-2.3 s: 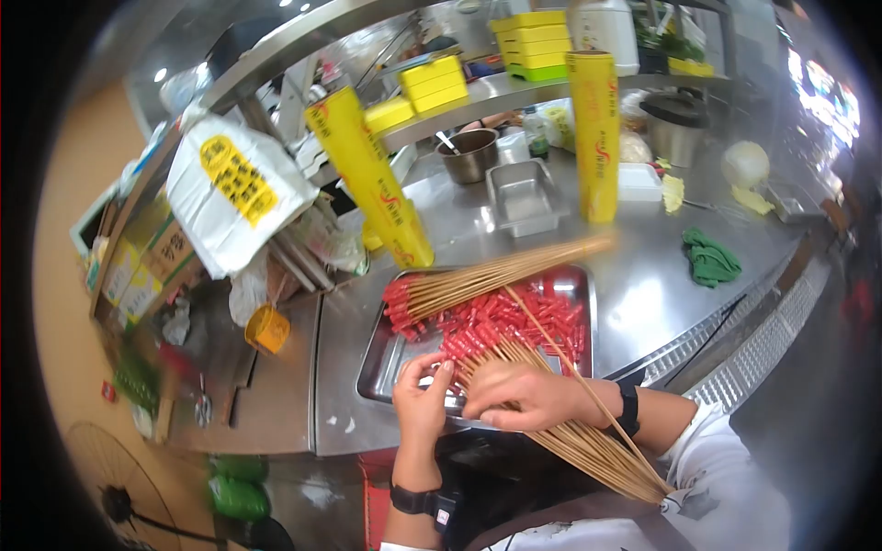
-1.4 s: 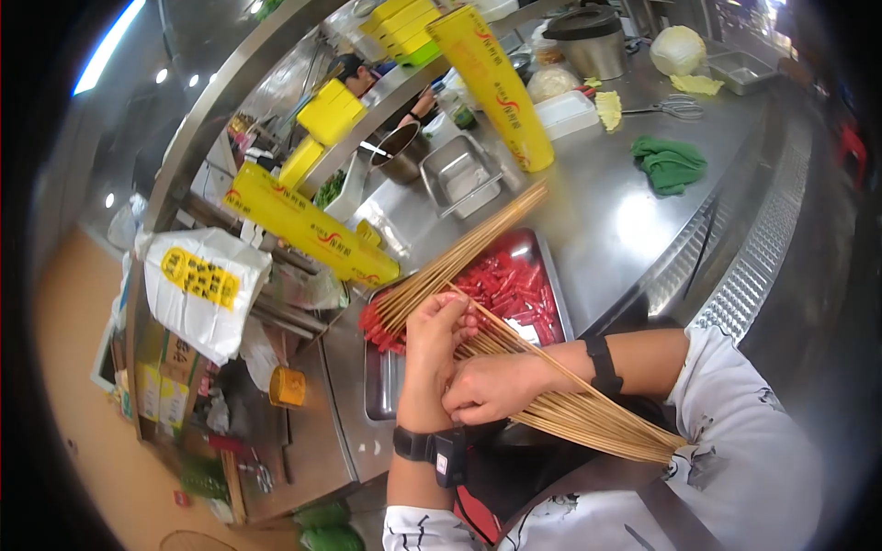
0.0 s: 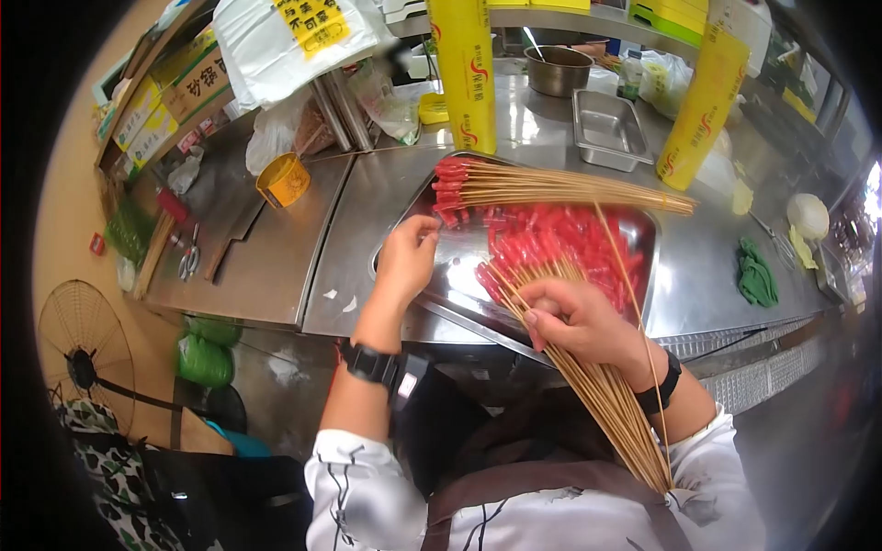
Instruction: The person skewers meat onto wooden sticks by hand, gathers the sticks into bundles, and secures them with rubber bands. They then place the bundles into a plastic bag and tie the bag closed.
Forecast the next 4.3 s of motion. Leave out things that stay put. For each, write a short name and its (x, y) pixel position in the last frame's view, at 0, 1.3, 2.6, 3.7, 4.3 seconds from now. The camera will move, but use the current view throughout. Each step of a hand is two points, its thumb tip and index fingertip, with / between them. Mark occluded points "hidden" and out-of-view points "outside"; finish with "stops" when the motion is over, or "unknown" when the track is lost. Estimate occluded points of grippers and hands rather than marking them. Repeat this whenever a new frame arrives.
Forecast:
bundle of sausage skewers: (586, 372) (615, 391) (602, 374) (587, 372) (591, 373)
small red sausage: hidden hidden (464, 236) (478, 241) (491, 245)
left hand: (432, 234)/(434, 225) (441, 227)/(441, 216) (452, 227)/(451, 214) (468, 233)/(465, 215) (485, 245)/(478, 221)
right hand: (531, 318)/(521, 307) (545, 324)/(534, 316) (540, 314)/(521, 288) stops

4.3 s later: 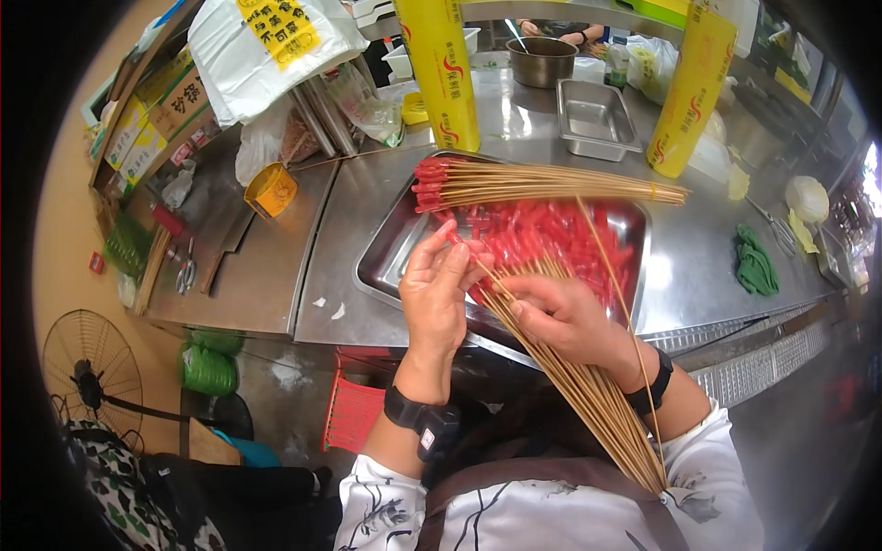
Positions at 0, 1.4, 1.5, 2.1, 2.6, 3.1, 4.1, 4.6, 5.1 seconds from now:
bundle of sausage skewers: (572, 377) (591, 394) (582, 380) (562, 371) (570, 368) (570, 373) (575, 378) (573, 375) (581, 375)
small red sausage: hidden hidden hidden hidden hidden (430, 209) (463, 230) (474, 236) (480, 243)
left hand: (458, 249)/(452, 225) (547, 186)/(552, 177) (506, 200)/(516, 188) (442, 241)/(446, 223) (466, 239)/(471, 223) (421, 210)/(426, 193) (454, 224)/(458, 204) (467, 233)/(472, 215) (471, 237)/(476, 219)
right hand: (518, 310)/(500, 293) (521, 341)/(499, 340) (529, 317)/(497, 306) (512, 306)/(495, 300) (516, 308)/(497, 298) (517, 304)/(493, 280) (518, 302)/(495, 282) (519, 301)/(499, 279) (523, 300)/(501, 277)

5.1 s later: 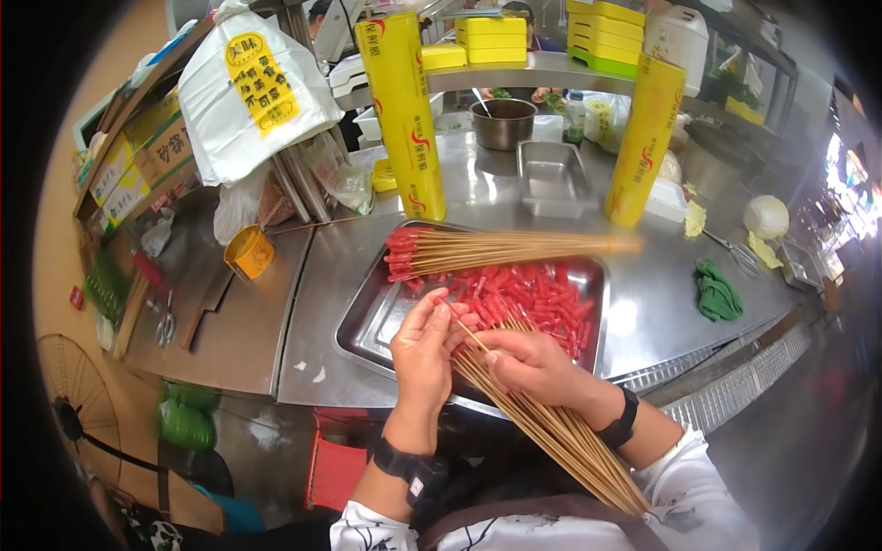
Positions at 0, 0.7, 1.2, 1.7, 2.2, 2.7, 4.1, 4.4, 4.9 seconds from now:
bundle of sausage skewers: (551, 420) (547, 409) (563, 446) (525, 426) (483, 323) (487, 339) (484, 341) (478, 324) (468, 335)
left hand: (441, 306)/(445, 289) (436, 331)/(422, 309) (487, 431)/(511, 419) (509, 441)/(514, 408) (503, 342)/(487, 312) (501, 333)/(496, 327) (506, 320)/(500, 319) (506, 323)/(501, 318) (502, 314)/(506, 310)
right hand: (490, 359)/(470, 340) (585, 350)/(575, 320) (599, 513)/(587, 487) (591, 516)/(589, 462) (582, 393)/(559, 334) (534, 349)/(529, 328) (532, 301)/(522, 301) (513, 291)/(515, 303) (511, 290)/(512, 304)

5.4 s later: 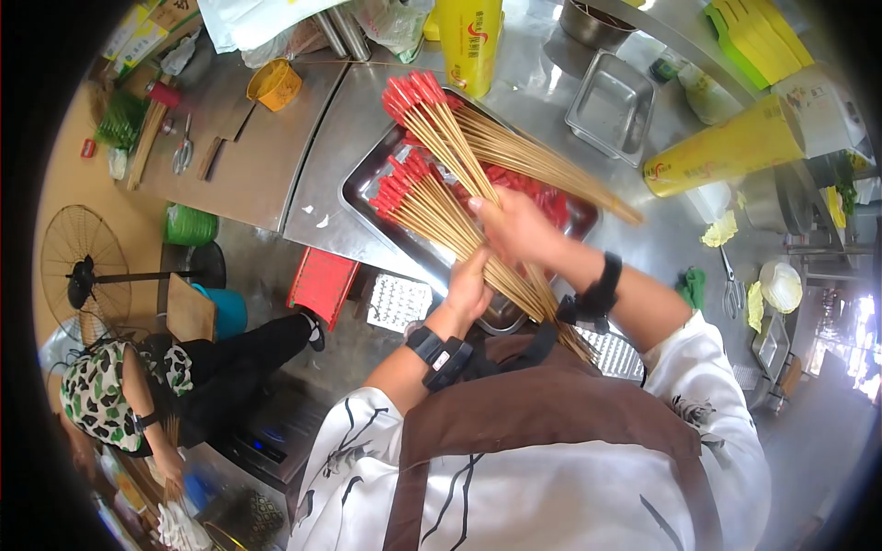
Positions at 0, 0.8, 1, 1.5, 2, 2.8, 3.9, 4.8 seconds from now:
bundle of sausage skewers: (455, 234) (472, 253) (458, 243) stops
bundle of sausage skewers: (531, 158) (531, 158) (531, 158) (531, 158) (531, 158) (537, 183) (466, 226) (465, 226)
small bunch of sausage skewers: (475, 186) (710, 130) (778, 177) (817, 247) (795, 294) (799, 274) (564, 176) (507, 181)
left hand: (492, 245)/(500, 239) (478, 279)/(476, 277) (554, 288)/(552, 250) (652, 296)/(655, 281) (636, 263)/(633, 256) (584, 209)/(590, 209) (497, 328)/(507, 282) (504, 345)/(509, 302)
right hand: (474, 202)/(478, 214) (691, 203)/(668, 205) (755, 216)/(731, 217) (787, 245)/(769, 241) (766, 286)/(734, 302) (772, 274)/(745, 295) (552, 154)/(547, 191) (489, 180)/(497, 211)

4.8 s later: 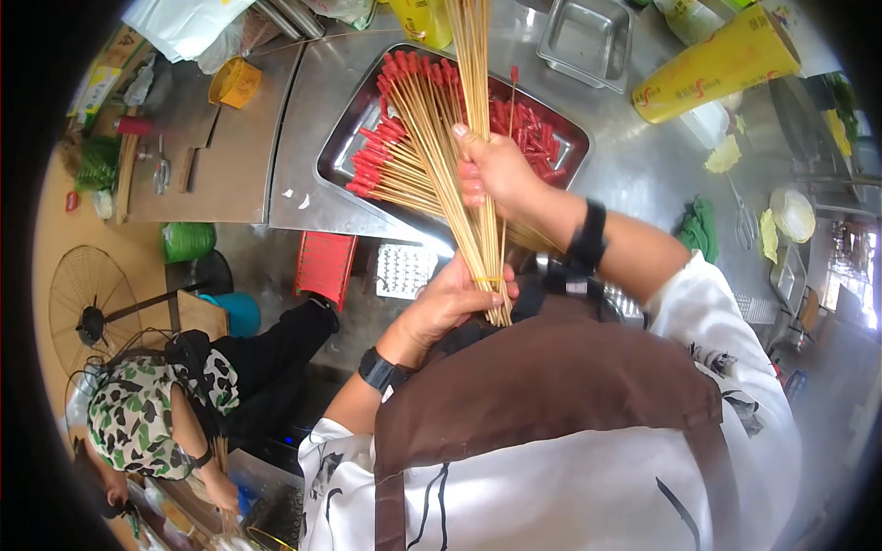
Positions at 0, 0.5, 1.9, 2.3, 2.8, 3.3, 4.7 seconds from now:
bundle of sausage skewers: (413, 183) (413, 183) (413, 183) (413, 183) (413, 183) (413, 183) (474, 190)
bundle of sausage skewers: (441, 179) (446, 169) (382, 205) (762, 107) (760, 185) (755, 190) (721, 172)
left hand: (500, 299)/(500, 252) (481, 281)/(510, 258) (325, 254)/(440, 251) (370, 212)/(404, 207) (437, 200)/(446, 199) (466, 199)/(469, 193) (520, 235)/(557, 192)
right hand: (457, 126)/(471, 157) (449, 189)/(459, 200) (375, 190)/(371, 166) unknown

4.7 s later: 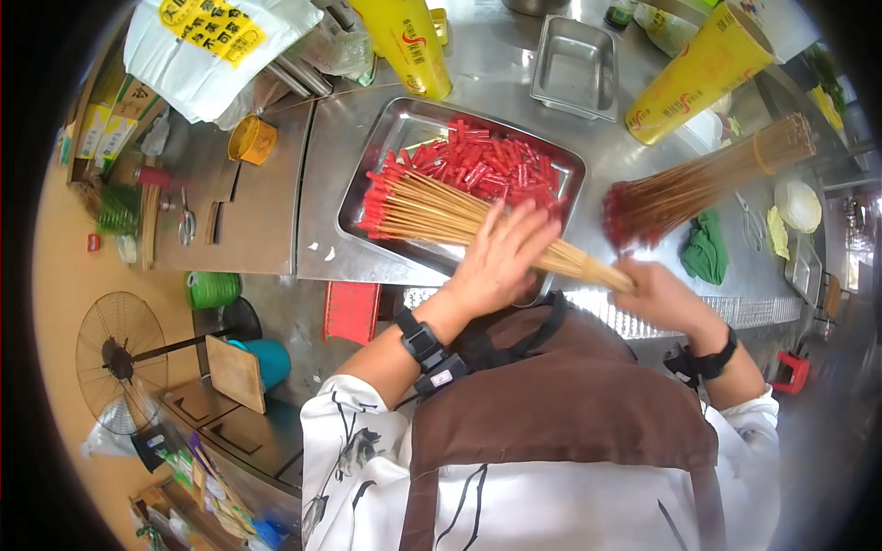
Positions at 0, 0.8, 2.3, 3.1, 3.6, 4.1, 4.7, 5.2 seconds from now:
bundle of sausage skewers: (482, 231) (272, 199) (297, 174) (338, 202) (310, 172) stops
white plastic bag with yellow label: (218, 48) (218, 48) (218, 48) (218, 48) (218, 48) (218, 48) (196, 32) (163, 46)
left hand: (530, 269)/(557, 225) (261, 157)/(255, 166) (273, 130)/(263, 135) (303, 125)/(248, 114) (252, 158)/(212, 142) (233, 86)/(231, 64) (204, 106)/(199, 97) (145, 95)/(149, 95)
right hand: (613, 302)/(610, 279) (584, 245)/(565, 218) (552, 256)/(540, 241) (141, 218)/(161, 160) (170, 110)/(161, 84) (385, 85)/(378, 73) (408, 190)/(398, 177) (431, 245)/(423, 226)

